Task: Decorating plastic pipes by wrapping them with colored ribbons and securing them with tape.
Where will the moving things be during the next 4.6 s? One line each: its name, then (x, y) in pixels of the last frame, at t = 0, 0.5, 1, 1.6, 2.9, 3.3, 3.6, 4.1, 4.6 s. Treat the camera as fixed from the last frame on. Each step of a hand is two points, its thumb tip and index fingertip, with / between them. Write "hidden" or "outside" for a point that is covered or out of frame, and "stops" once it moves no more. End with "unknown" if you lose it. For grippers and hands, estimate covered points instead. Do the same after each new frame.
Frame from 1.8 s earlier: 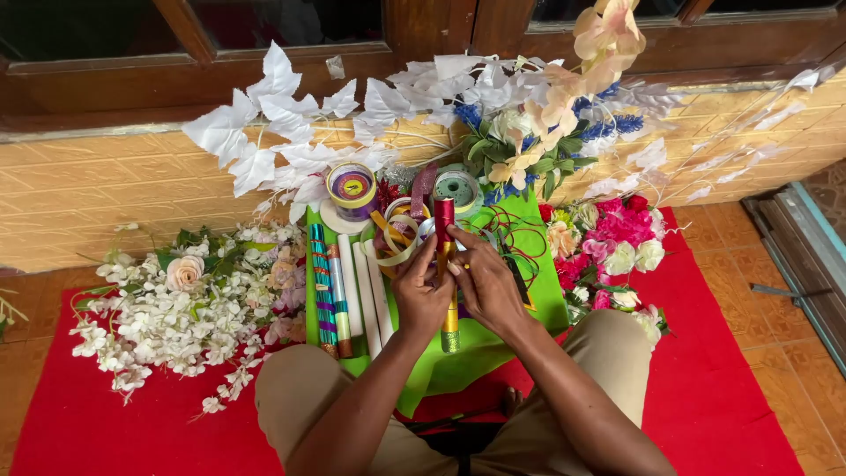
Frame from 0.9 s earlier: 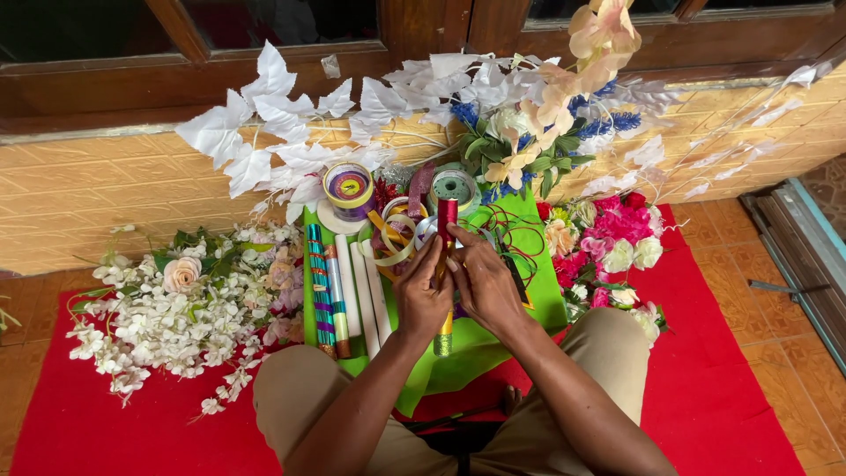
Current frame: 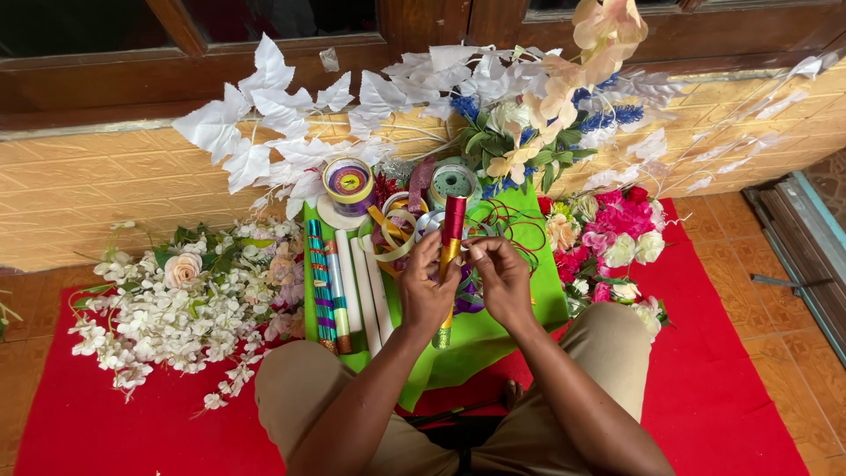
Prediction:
red and gold ribbon-wrapped pipe: (448, 270) (451, 270) (451, 271) (450, 271) (443, 269) (447, 268) (437, 266) (387, 254) (351, 252)
left hand: (457, 262)/(437, 230) (457, 260)/(449, 243) (458, 263)/(451, 246) (458, 263)/(453, 248) (450, 257)/(441, 237) (454, 262)/(448, 242) (443, 254)/(434, 234) (389, 241)/(369, 226) (340, 240)/(322, 230)
right hand: (475, 249)/(472, 255) (485, 246)/(484, 243) (470, 253)/(467, 245) (468, 253)/(457, 244) (464, 262)/(459, 235) (462, 250)/(459, 244) (506, 229)/(503, 226) (514, 247)/(498, 233) (497, 252)/(490, 242)

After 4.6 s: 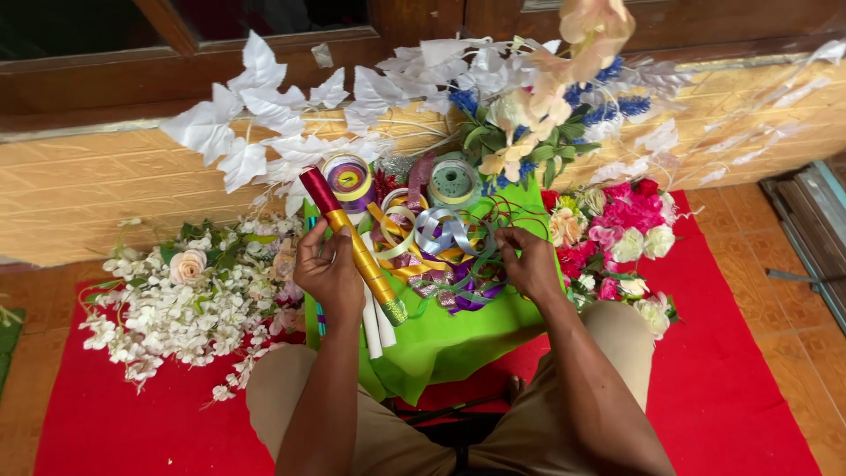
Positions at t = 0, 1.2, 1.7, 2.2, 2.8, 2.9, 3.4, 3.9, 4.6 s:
red and gold ribbon-wrapped pipe: (354, 246) (353, 245) (369, 254) (382, 255) (414, 273) (413, 276) (405, 268) stops
yellowish clear tape roll: (453, 184) (453, 184) (453, 184) (451, 180) (459, 258) (458, 259) (440, 236) stops
left hand: (344, 235)/(325, 224) (342, 236)/(341, 222) (367, 242)/(362, 227) (384, 247)/(390, 232) (440, 269)/(434, 251) (440, 272)/(436, 255) (434, 266)/(422, 264) stops
right hand: (503, 245)/(496, 235) (472, 236)/(465, 229) (477, 224)/(470, 209) (460, 208)/(456, 200) (467, 259)/(469, 267) (466, 258)/(471, 266) (457, 243)/(447, 233) (451, 236)/(444, 237) (458, 231)/(456, 237)

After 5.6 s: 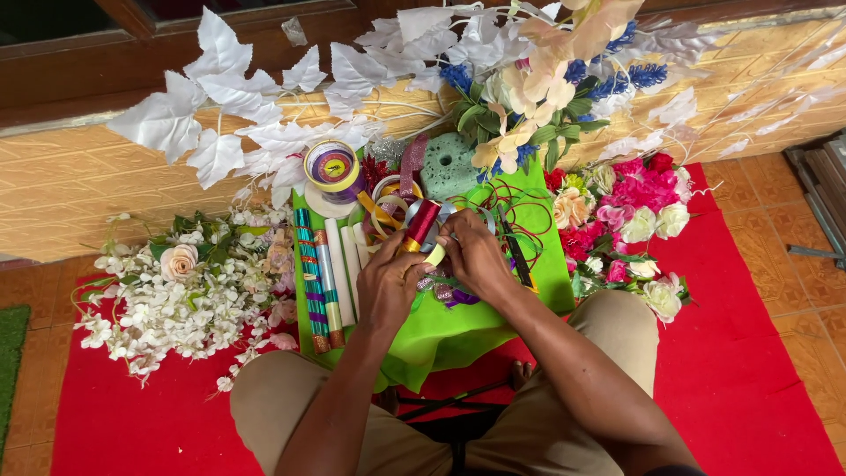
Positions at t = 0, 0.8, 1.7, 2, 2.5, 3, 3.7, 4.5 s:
red and gold ribbon-wrapped pipe: (402, 262) (401, 266) (402, 266) (402, 267) (404, 269) (396, 263) (379, 271) (389, 264)
yellowish clear tape roll: (434, 251) (429, 264) (431, 258) (430, 258) (430, 263) (427, 242) (424, 212) (448, 166)
left hand: (432, 264)/(424, 260) (422, 266)/(419, 269) (430, 264)/(425, 264) (430, 263)/(425, 264) (430, 268)/(428, 268) (420, 255)/(418, 255) (395, 257)/(401, 245) (403, 249)/(368, 224)
right hand: (441, 236)/(442, 240) (432, 239)/(436, 244) (446, 231)/(442, 236) (440, 233)/(441, 239) (440, 236)/(438, 244) (461, 221)/(453, 222) (436, 229)/(425, 230) (434, 231)/(437, 227)

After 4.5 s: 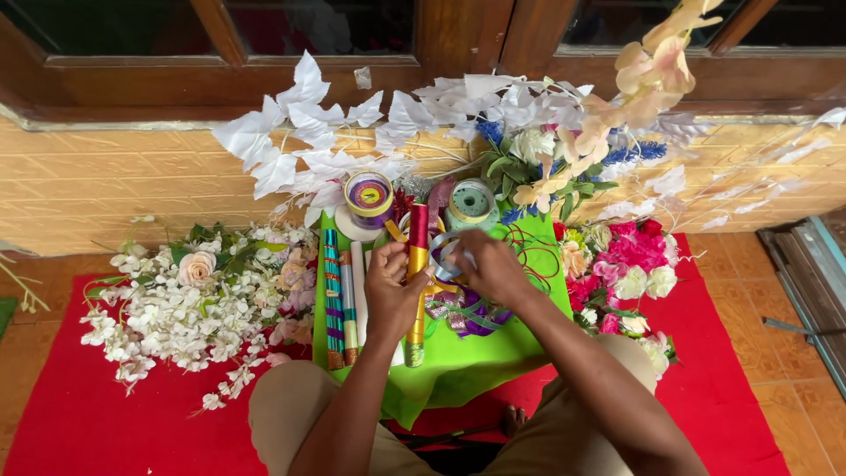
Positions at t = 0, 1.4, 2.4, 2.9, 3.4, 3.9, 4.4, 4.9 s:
red and gold ribbon-wrapped pipe: (416, 284) (430, 278) (443, 304) (442, 304) (442, 304) (452, 312) (454, 319) (453, 321)
left hand: (432, 271)/(401, 245) (406, 249)/(405, 249) (442, 265)/(450, 254) (444, 265)/(440, 258) (443, 266)/(437, 258) (446, 269)/(455, 261) (452, 276)/(468, 275) (453, 280)/(470, 276)
right hand: (458, 260)/(461, 256) (453, 309)/(430, 294) (491, 262)/(480, 256) (480, 265)/(480, 267) (472, 270)/(468, 267) (477, 268)/(478, 269) (485, 269)/(478, 264) (475, 271)/(477, 264)

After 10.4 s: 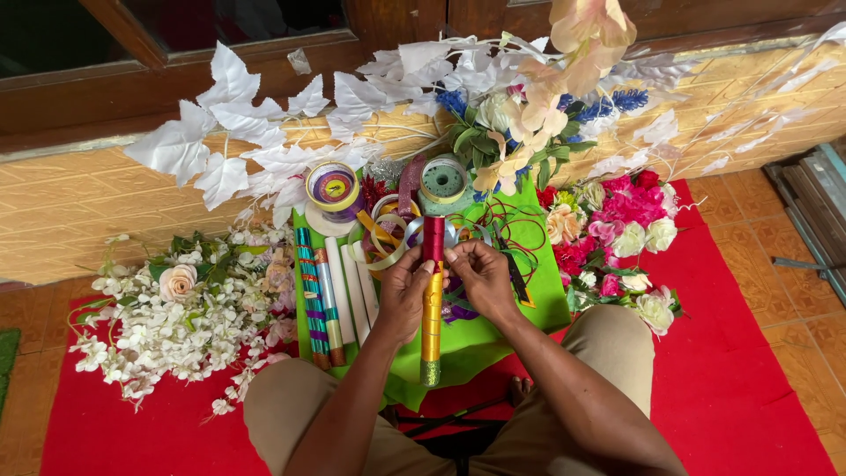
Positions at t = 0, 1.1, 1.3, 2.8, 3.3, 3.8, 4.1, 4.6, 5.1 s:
red and gold ribbon-wrapped pipe: (431, 300) (427, 302) (427, 303) (427, 302) (429, 301) (412, 281) (409, 279) (413, 272) (419, 270)
left hand: (429, 266)/(434, 246) (424, 265)/(422, 241) (426, 267)/(423, 243) (429, 266)/(426, 245) (429, 266)/(424, 244) (396, 248)/(387, 230) (393, 249)/(382, 232) (400, 255)/(389, 253) (395, 256)/(398, 246)
right hand: (449, 254)/(448, 260) (448, 266)/(447, 272) (449, 267)/(446, 275) (448, 269)/(448, 275) (449, 269)/(448, 274) (431, 284)/(436, 254) (421, 302)/(434, 248) (420, 298)/(440, 247) (425, 295)/(444, 248)

